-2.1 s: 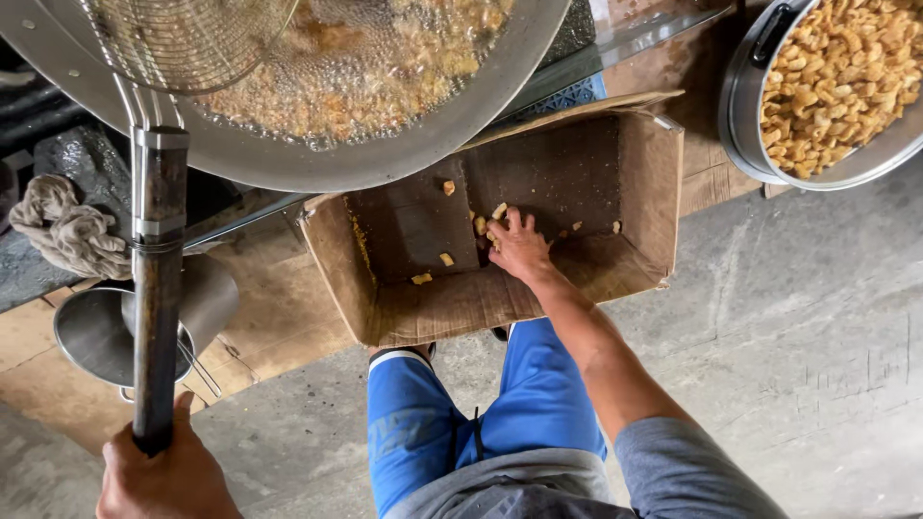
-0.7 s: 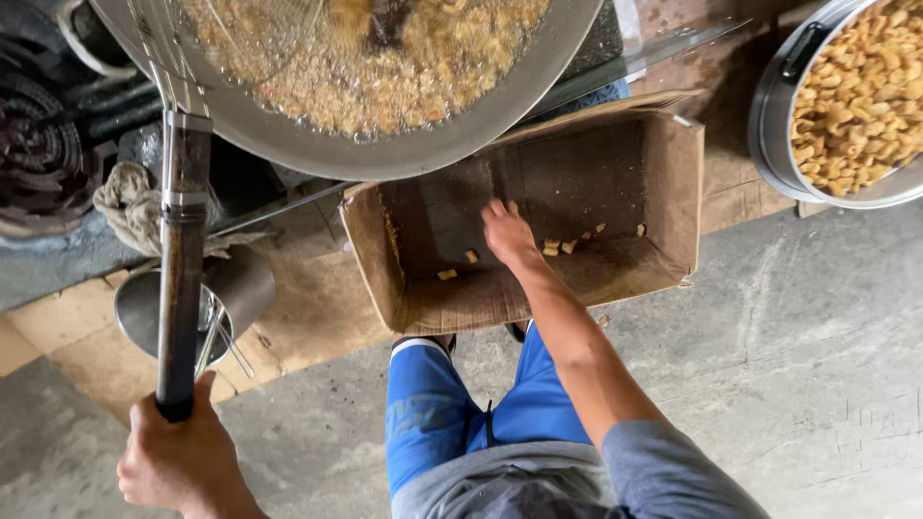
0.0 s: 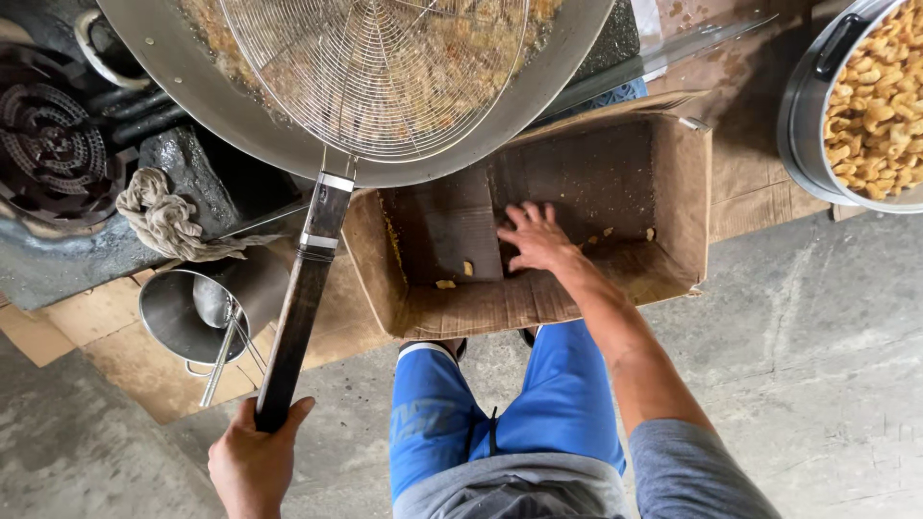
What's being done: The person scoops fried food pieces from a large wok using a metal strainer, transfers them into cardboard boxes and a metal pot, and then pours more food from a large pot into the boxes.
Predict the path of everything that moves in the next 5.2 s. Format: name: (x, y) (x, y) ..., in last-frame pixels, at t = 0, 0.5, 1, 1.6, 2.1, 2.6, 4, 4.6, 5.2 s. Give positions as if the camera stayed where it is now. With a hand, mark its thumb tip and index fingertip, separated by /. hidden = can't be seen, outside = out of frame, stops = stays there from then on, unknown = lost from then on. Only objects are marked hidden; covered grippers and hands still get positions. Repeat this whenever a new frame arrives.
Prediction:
wire strainer with long dark handle: (368, 65) (332, 54) (350, 69) (393, 84) (394, 109) (391, 111) (372, 125) (382, 116) (391, 128)
handful of fried food pieces: hidden hidden (535, 262) (470, 108) (415, 63) (414, 61) (392, 69) (398, 64) (405, 74)
left hand: (310, 403)/(278, 418) (312, 404)/(277, 429) (330, 405)/(299, 430) (359, 412)/(328, 430) (411, 403)/(399, 421) (416, 396)/(397, 416) (415, 398)/(403, 419) (410, 395)/(399, 418) (410, 394)/(395, 415)
right hand: (515, 270)/(500, 235) (522, 261)/(514, 235) (517, 273)/(508, 256) (503, 107)/(502, 84) (549, 245)/(580, 213) (553, 221)/(557, 216) (584, 237)/(596, 223) (565, 201)/(567, 192) (496, 186)/(500, 157)

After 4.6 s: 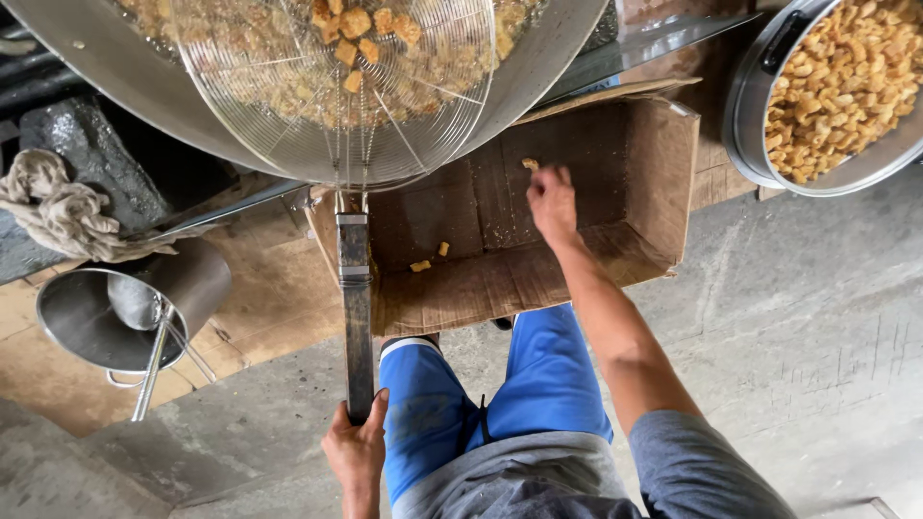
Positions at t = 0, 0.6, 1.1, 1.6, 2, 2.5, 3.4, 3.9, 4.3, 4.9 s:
wire strainer with long dark handle: (343, 89) (353, 104) (346, 79) (348, 70) (340, 71) (327, 51) outside outside outside (41, 417)
handful of fried food pieces: (361, 32) (368, 43) (355, 20) (353, 8) (345, 38) (336, 4) hidden hidden hidden hidden
left hand: (384, 392)/(372, 416) (383, 391)/(367, 414) (385, 391)/(369, 414) (381, 397)/(363, 416) (381, 401)/(367, 417) (349, 411)/(334, 422) (225, 453)/(193, 434) outside (279, 483)/(292, 480) (287, 399)/(304, 394)
right hand: (534, 185)/(536, 176) (478, 167)/(483, 136) (410, 270)/(412, 258) (466, 225)/(468, 217) (520, 161)/(530, 150) (520, 172)/(527, 172) (333, 358)/(327, 324) (316, 432)/(311, 390) (252, 487)/(258, 453) (257, 413)/(271, 384)

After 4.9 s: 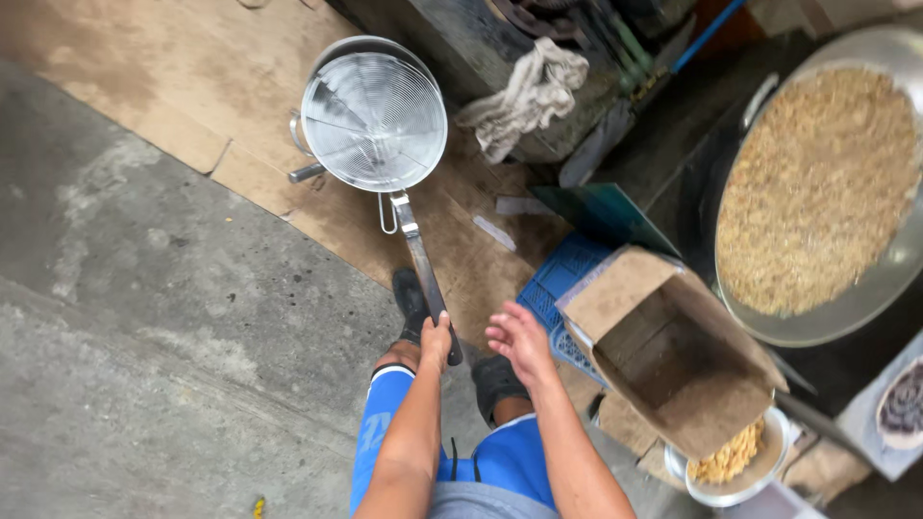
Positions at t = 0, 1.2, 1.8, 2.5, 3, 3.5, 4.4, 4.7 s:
wire strainer with long dark handle: (376, 130) (408, 169) stops
greasy brown cardboard box: (671, 353) (545, 360) (489, 233) outside hidden hidden hidden hidden
left hand: (445, 309)/(449, 317) (431, 370)/(398, 334) (356, 307)/(339, 292) (142, 15)/(157, 9) outside outside outside outside
right hand: (506, 319)/(507, 307) (512, 439)/(506, 432) (539, 355)/(538, 346) outside outside outside unknown

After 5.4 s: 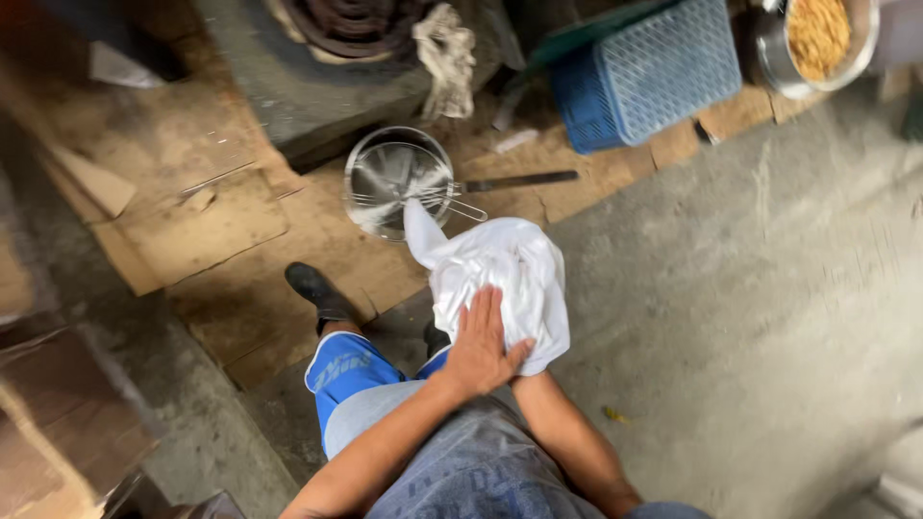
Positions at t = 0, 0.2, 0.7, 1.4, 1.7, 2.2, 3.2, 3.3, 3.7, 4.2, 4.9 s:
wire strainer with long dark handle: (399, 192) (399, 192) (399, 192) (399, 192) (414, 185) (413, 171) (449, 129) (454, 146) stops
white cloth: (498, 285) (536, 298) (571, 212) (503, 163) (507, 171) (522, 183) (604, 194) (606, 194) (605, 164) (635, 125) (565, 153)
left hand: (530, 345)/(491, 287) (560, 303)/(531, 264) (573, 267)/(568, 273) (501, 210)/(509, 210) (498, 199)/(505, 198) (499, 197)/(503, 196) (523, 178)/(502, 187) (578, 167)/(554, 160) (724, 147)/(679, 124) (763, 83)/(723, 57) (572, 186)/(577, 173)
right hand: (496, 282)/(488, 273) (539, 276)/(528, 268) (629, 187)/(629, 180) (509, 155)/(509, 147) (523, 159)/(521, 155) (558, 158)/(545, 164) (633, 156)/(605, 156) (642, 166)/(611, 164) (675, 151)/(638, 141) (664, 100)/(641, 86) (608, 153)/(567, 155)

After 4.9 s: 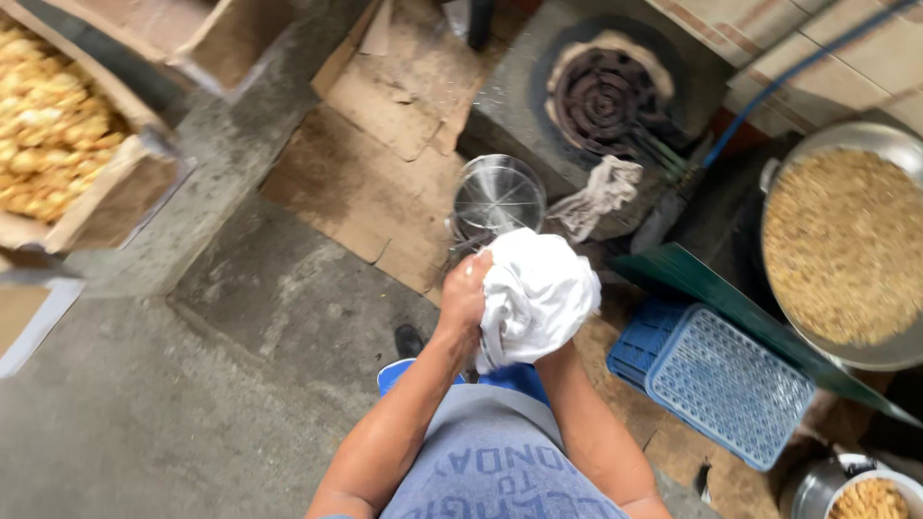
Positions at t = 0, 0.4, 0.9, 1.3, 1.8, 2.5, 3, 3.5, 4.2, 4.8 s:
wire strainer with long dark handle: (495, 205) (495, 205) (495, 205) (495, 205) (495, 205) (495, 205) (495, 205) (495, 205) (495, 205) (476, 286)
white cloth: (534, 296) (486, 275) (460, 197) (486, 134) (470, 51) outside outside outside hidden hidden
left hand: (484, 251)/(501, 263) (431, 235)/(439, 258) (385, 157)/(387, 129) (391, 90)/(375, 71) outside/(375, 7) outside outside (417, 186)/(424, 182) (442, 356)/(461, 349) (449, 372)/(452, 370)
right hand: (526, 273)/(513, 246) (452, 264)/(453, 235) (379, 167)/(381, 146) (390, 91)/(392, 67) outside outside outside (432, 192)/(436, 185) (475, 399)/(495, 402) (446, 394)/(460, 391)

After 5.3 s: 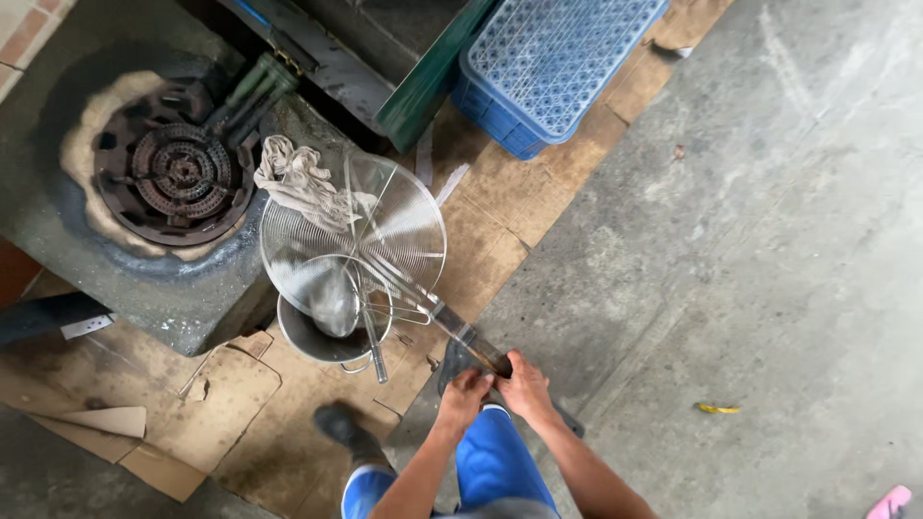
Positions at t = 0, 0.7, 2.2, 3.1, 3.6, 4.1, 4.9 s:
wire strainer with long dark handle: (361, 238) outside outside outside hidden hidden hidden
left hand: (489, 378)/(484, 374) (594, 181)/(578, 166) outside outside outside outside outside
right hand: (498, 372)/(510, 354) (558, 105)/(572, 91) outside outside outside outside outside

